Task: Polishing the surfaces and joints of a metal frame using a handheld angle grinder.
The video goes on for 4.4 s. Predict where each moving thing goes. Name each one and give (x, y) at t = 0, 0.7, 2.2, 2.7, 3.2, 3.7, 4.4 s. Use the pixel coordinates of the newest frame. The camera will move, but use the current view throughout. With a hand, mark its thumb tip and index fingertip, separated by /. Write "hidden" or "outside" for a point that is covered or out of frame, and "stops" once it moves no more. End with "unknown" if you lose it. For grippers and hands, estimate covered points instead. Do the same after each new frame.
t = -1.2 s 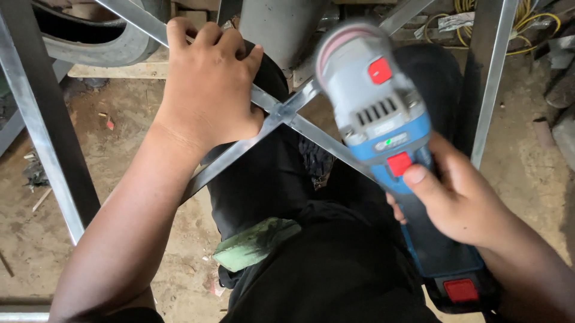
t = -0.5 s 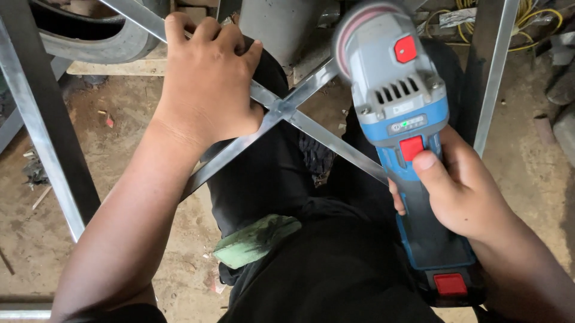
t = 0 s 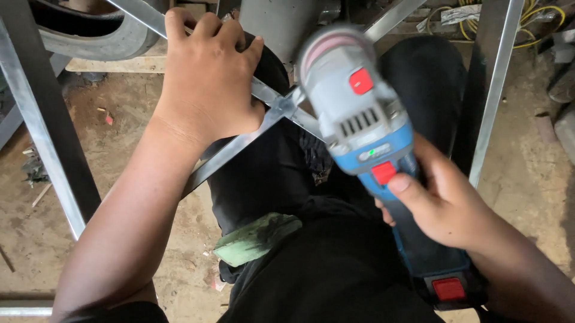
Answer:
blue and gray cordless angle grinder: (382, 166) (381, 165) (400, 151) (398, 151) (395, 156) (392, 159) (413, 134)
right hand: (390, 179)/(371, 145) (392, 178)/(373, 146) (408, 167)/(392, 144) (406, 168)/(392, 140) (404, 172)/(390, 137) (401, 175)/(386, 141) (421, 147)/(404, 135)

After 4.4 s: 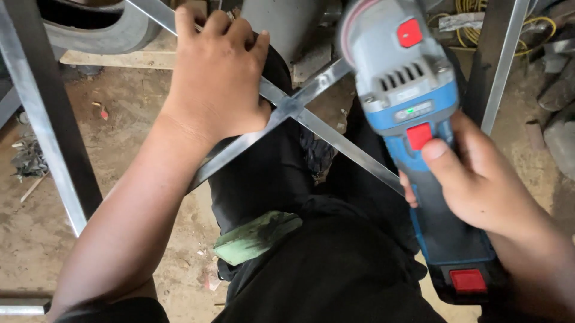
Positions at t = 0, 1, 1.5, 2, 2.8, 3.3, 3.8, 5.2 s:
blue and gray cordless angle grinder: (418, 133) (471, 135) (507, 160) (472, 180) (472, 177) (505, 148) outside (475, 170)
metal frame with X-shaped brace: (290, 107) (279, 127) (272, 142) (274, 148) (274, 147) (271, 146) stops
left hand: (257, 90)/(258, 29) (258, 114)/(273, 55) (247, 128)/(262, 93) (249, 134)/(257, 94) (249, 129)/(258, 100) (249, 129)/(261, 99) (242, 127)/(253, 100) (244, 125)/(257, 101)
right hand: (425, 145)/(408, 133) (481, 145)/(455, 140) (509, 174)/(483, 145) (475, 193)/(456, 165) (478, 189)/(458, 166) (515, 157)/(487, 148) outside/(548, 106) (485, 185)/(469, 155)

